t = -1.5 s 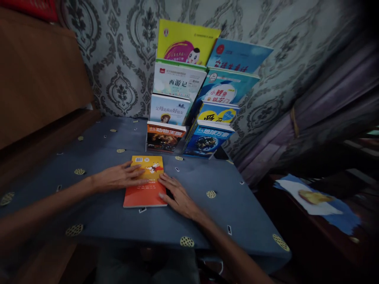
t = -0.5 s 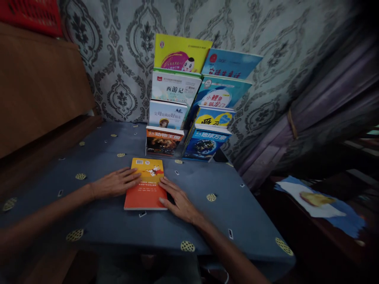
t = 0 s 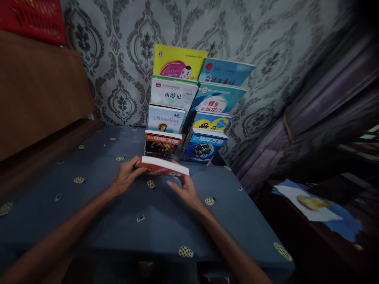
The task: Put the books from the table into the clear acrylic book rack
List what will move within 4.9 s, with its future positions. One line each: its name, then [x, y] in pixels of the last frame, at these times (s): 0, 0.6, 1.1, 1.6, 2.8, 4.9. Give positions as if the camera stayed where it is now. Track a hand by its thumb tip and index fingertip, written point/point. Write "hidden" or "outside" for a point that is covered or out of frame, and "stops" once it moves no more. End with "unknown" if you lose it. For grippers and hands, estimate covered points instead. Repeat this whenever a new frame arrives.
orange paperback book with illustrated figures: [162, 169] [138, 189] [138, 183] [138, 184] [147, 186] [151, 192]
left hand: [145, 166]/[145, 166] [148, 162]/[143, 172] [162, 190]/[158, 181] [165, 186]/[159, 182] [140, 214]/[148, 192] [150, 174]/[149, 173]
right hand: [169, 182]/[169, 165] [161, 178]/[159, 181] [168, 173]/[158, 182] [170, 174]/[166, 180] [170, 171]/[173, 174] [160, 185]/[170, 170]

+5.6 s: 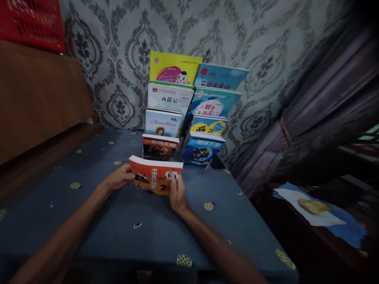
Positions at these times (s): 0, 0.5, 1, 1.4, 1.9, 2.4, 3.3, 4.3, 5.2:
orange paperback book with illustrated figures: [154, 177] [152, 182] [151, 181] [151, 182] [155, 175] [157, 167] [159, 155] [160, 139] [161, 137]
left hand: [138, 178]/[142, 173] [133, 183]/[140, 181] [132, 187]/[136, 186] [132, 190]/[138, 186] [137, 180]/[145, 175] [143, 165]/[146, 165] [149, 151]/[150, 153] [150, 137]/[149, 138] [147, 135]/[147, 128]
right hand: [172, 176]/[166, 172] [170, 184]/[162, 177] [169, 185]/[162, 172] [169, 182]/[167, 166] [171, 176]/[170, 168] [172, 168]/[169, 166] [173, 152]/[170, 154] [174, 139]/[172, 140] [175, 139]/[174, 141]

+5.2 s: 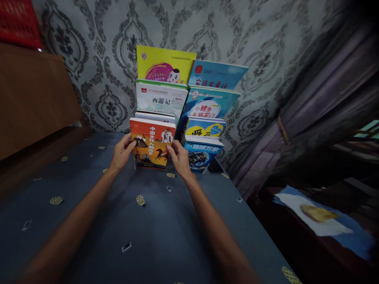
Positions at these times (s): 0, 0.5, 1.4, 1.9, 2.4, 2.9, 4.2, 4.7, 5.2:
orange paperback book with illustrated figures: [152, 144] [152, 143] [152, 143] [153, 142] [153, 143] [152, 146] [153, 150] stops
left hand: [137, 142]/[137, 133] [136, 143]/[136, 140] [136, 142]/[136, 140] [137, 143]/[138, 139] [137, 144]/[137, 140] [137, 147]/[137, 143] [136, 151]/[137, 152] [136, 152]/[138, 149] [136, 149]/[135, 130]
right hand: [167, 146]/[167, 147] [167, 145]/[166, 146] [166, 146]/[165, 142] [166, 146]/[165, 141] [167, 146]/[165, 142] [165, 148]/[164, 145] [165, 153]/[168, 151] [165, 153]/[166, 151] [163, 150]/[166, 152]

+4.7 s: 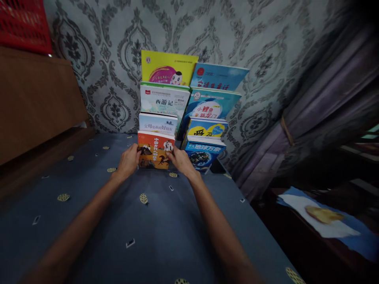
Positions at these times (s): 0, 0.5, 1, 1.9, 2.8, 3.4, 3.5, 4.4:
left hand: [140, 151]/[141, 149] [140, 148]/[139, 130] [142, 147]/[142, 132] [140, 146]/[143, 139] [139, 149]/[142, 145] [139, 149]/[143, 145] [139, 150]/[142, 145] [139, 154]/[142, 150]

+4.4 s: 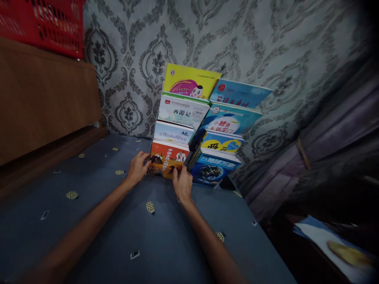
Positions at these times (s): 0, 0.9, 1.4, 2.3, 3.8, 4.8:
left hand: [150, 160]/[153, 156] [150, 160]/[153, 158] [150, 165]/[153, 156] [154, 151]/[155, 140] [197, 180]/[200, 161] [213, 151]/[209, 130]
right hand: [176, 169]/[177, 167] [176, 171]/[177, 170] [174, 173]/[177, 170] [178, 156]/[182, 149] [238, 175]/[242, 166] [237, 142]/[235, 136]

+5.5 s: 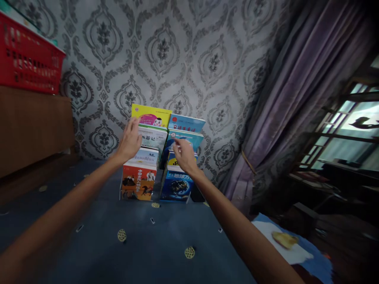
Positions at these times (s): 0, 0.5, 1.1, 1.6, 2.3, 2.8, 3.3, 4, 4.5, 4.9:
left hand: [140, 135]/[141, 118] [135, 134]/[128, 120] [138, 118]/[129, 105] [142, 117]/[142, 114] [141, 117]/[142, 114] [139, 115]/[142, 121] [137, 112]/[141, 118] [140, 117]/[143, 117] [132, 115]/[132, 119] [125, 140]/[125, 137]
right hand: [173, 145]/[171, 139] [161, 145]/[162, 136] [173, 146]/[170, 139] [172, 117]/[170, 111] [177, 118]/[171, 114] [174, 119]/[169, 111] [172, 116]/[170, 114] [181, 123]/[177, 118] [183, 122]/[180, 112] [166, 162]/[158, 150]

